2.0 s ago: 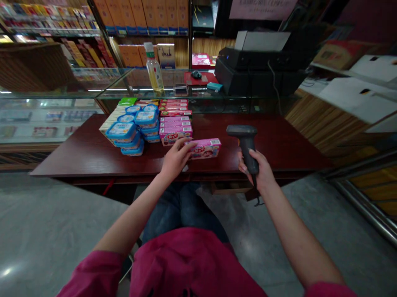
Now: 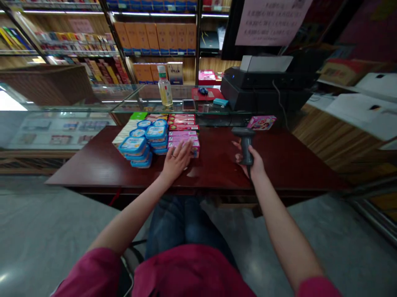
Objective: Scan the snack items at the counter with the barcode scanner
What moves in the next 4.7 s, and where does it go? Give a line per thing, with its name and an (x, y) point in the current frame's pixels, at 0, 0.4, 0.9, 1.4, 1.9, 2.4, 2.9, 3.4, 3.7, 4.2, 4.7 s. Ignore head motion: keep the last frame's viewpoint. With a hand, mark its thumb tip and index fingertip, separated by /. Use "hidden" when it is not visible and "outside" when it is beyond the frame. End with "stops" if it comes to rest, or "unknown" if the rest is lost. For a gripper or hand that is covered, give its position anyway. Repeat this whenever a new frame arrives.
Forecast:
black barcode scanner: (245, 143) (230, 158) (227, 175) (229, 167) (271, 142) (283, 139) (297, 134) (296, 133) (294, 132) (242, 140) (220, 161)
pink snack box: (184, 148) (194, 152) (197, 157) (199, 154) (232, 139) (242, 136) (263, 132) (265, 126) stops
pink snack box: (184, 139) (184, 139) (184, 139) (184, 139) (184, 139) (184, 139) (184, 139) (184, 139) (184, 139) (184, 141) (193, 149)
left hand: (188, 157)/(194, 143) (177, 159)/(183, 150) (183, 162)/(189, 156) (186, 160)/(190, 153) (220, 150)/(225, 142) (235, 144)/(238, 130) (253, 131)/(255, 124) (259, 127)/(261, 120) (257, 129)/(257, 117) (196, 151)/(199, 134) (182, 153)/(189, 145)
right hand: (247, 146)/(243, 144) (234, 166)/(228, 161) (229, 184)/(223, 178) (231, 175)/(227, 173) (265, 145)/(264, 144) (276, 146)/(276, 143) (284, 138)/(290, 137) (283, 139)/(290, 137) (282, 138)/(288, 136) (240, 153)/(239, 154) (218, 175)/(220, 171)

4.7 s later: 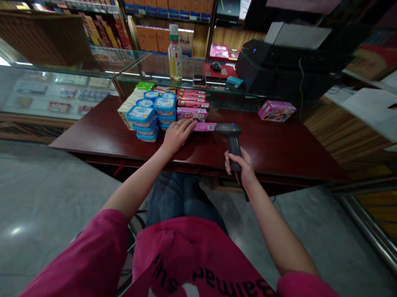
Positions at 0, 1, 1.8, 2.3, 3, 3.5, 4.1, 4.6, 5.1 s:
black barcode scanner: (231, 140) (281, 126) (316, 128) (301, 122) (237, 127) (234, 134) (280, 126) (320, 137) (304, 129)
pink snack box: (202, 127) (225, 130) (283, 116) (282, 113) stops
pink snack box: (192, 114) (192, 114) (192, 114) (192, 114) (209, 123) (209, 124) (226, 127) (281, 122) (284, 118)
left hand: (190, 130)/(197, 123) (212, 133)/(219, 124) (272, 117)/(279, 110) (240, 122)/(253, 109) (195, 128)/(204, 124) (196, 128)/(204, 123) (216, 127)/(221, 121) (268, 123)/(276, 118) (260, 126)/(274, 112)
right hand: (228, 153)/(229, 150) (271, 133)/(275, 135) (301, 130)/(305, 133) (293, 129)/(290, 129) (233, 140)/(231, 137) (230, 147)/(230, 141) (273, 136)/(273, 136) (308, 142)/(307, 143) (293, 138)/(293, 138)

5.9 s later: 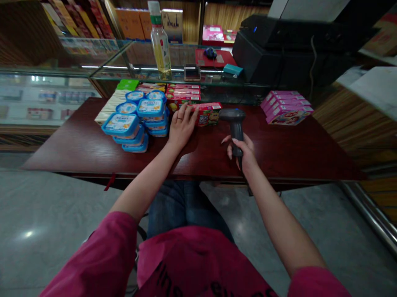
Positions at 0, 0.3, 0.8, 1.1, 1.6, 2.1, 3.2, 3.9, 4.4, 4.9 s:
black barcode scanner: (235, 125) (233, 124) (234, 126) (245, 122) (329, 132) (340, 140) (242, 118) (236, 122) (324, 130) (358, 148)
red snack box: (206, 114) (208, 114) (209, 115) (211, 116) (273, 127) (301, 117) stops
red snack box: (183, 98) (183, 98) (183, 98) (183, 98) (183, 98) (183, 98) (209, 108) (209, 110) (255, 131) (321, 123)
left hand: (191, 119)/(197, 107) (195, 120)/(200, 108) (193, 119)/(200, 110) (201, 120)/(200, 108) (253, 130)/(265, 119) (281, 121)/(291, 113) (194, 114)/(203, 104) (194, 116)/(201, 101) (232, 131)/(240, 119) (289, 129)/(299, 124)
right hand: (232, 139)/(233, 137) (229, 141)/(232, 135) (229, 141)/(232, 136) (238, 139)/(244, 133) (307, 139)/(312, 140) (316, 143)/(318, 145) (237, 130)/(237, 132) (233, 134)/(234, 133) (302, 140)/(305, 141) (330, 150)/(332, 152)

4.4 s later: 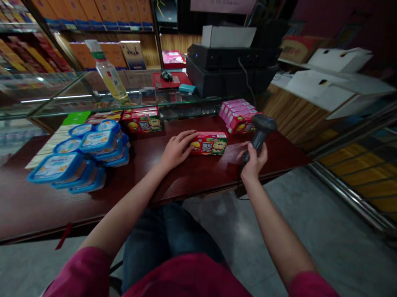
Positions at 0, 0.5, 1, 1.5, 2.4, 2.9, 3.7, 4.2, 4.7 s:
black barcode scanner: (261, 132) (291, 142) (252, 128) (184, 133) (189, 132) (233, 130) (279, 140) (190, 135) (180, 128)
red snack box: (208, 144) (259, 126) (250, 125) stops
red snack box: (142, 121) (142, 121) (142, 121) (145, 122) (167, 125) (184, 134) (258, 132) (254, 133) (254, 133)
left hand: (192, 146)/(197, 134) (242, 134)/(249, 128) (208, 132)/(211, 115) (148, 133)/(137, 114) (157, 132)/(159, 120) (174, 139)/(174, 129) (246, 142)/(251, 130) (152, 129)/(147, 111) (147, 129)/(140, 112)
right hand: (249, 144)/(253, 143) (273, 147)/(277, 148) (236, 145)/(249, 135) (182, 146)/(188, 142) (186, 148)/(192, 142) (221, 145)/(228, 141) (258, 148)/(266, 147) (190, 150)/(195, 144) (178, 138)/(184, 138)

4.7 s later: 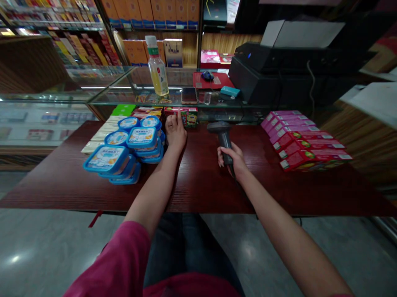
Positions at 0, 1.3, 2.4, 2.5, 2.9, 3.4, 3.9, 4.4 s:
black barcode scanner: (223, 136) (235, 132) (343, 159) (390, 170) outside (392, 176) (229, 146) (205, 151)
red snack box: (182, 117) (204, 125) (261, 158) (282, 174) (323, 172) (316, 162) (327, 170) (327, 170)
left hand: (182, 129)/(179, 111) (196, 132)/(203, 124) (240, 167)/(255, 159) (258, 181)/(278, 177) (302, 179)/(322, 171) (308, 177)/(323, 162) (179, 157)/(180, 134) (160, 141)/(159, 127)
right hand: (219, 147)/(223, 147) (234, 142)/(235, 146) (323, 177)/(321, 175) (360, 188)/(358, 186) outside (365, 198)/(365, 194) (226, 159)/(224, 157) (206, 162)/(204, 160)

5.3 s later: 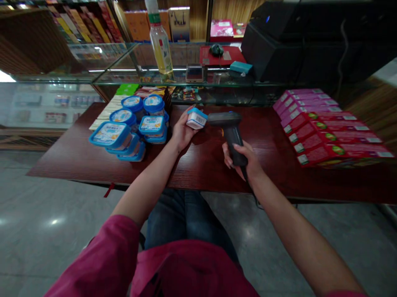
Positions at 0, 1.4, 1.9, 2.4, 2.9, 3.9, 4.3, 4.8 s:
black barcode scanner: (230, 131) (311, 126) (298, 128) (234, 131) (206, 136) (232, 130) (233, 130) (277, 129)
blue-lidded snack tub: (197, 119) (265, 108) (268, 104) stops
blue-lidded snack tub: (110, 135) (110, 135) (110, 135) (110, 135) (105, 138) (202, 117) (202, 118) (237, 138)
left hand: (189, 111)/(194, 106) (256, 116)/(266, 107) (254, 121)/(267, 104) (155, 141)/(144, 120) (126, 140)/(84, 123) (193, 111)/(199, 114) (196, 111)/(201, 113) (225, 148)/(235, 137)
right hand: (233, 144)/(229, 147) (294, 139)/(297, 139) (286, 141)/(287, 140) (234, 143)/(228, 138) (207, 146)/(204, 144) (229, 146)/(230, 145) (229, 144)/(229, 142) (267, 141)/(270, 139)

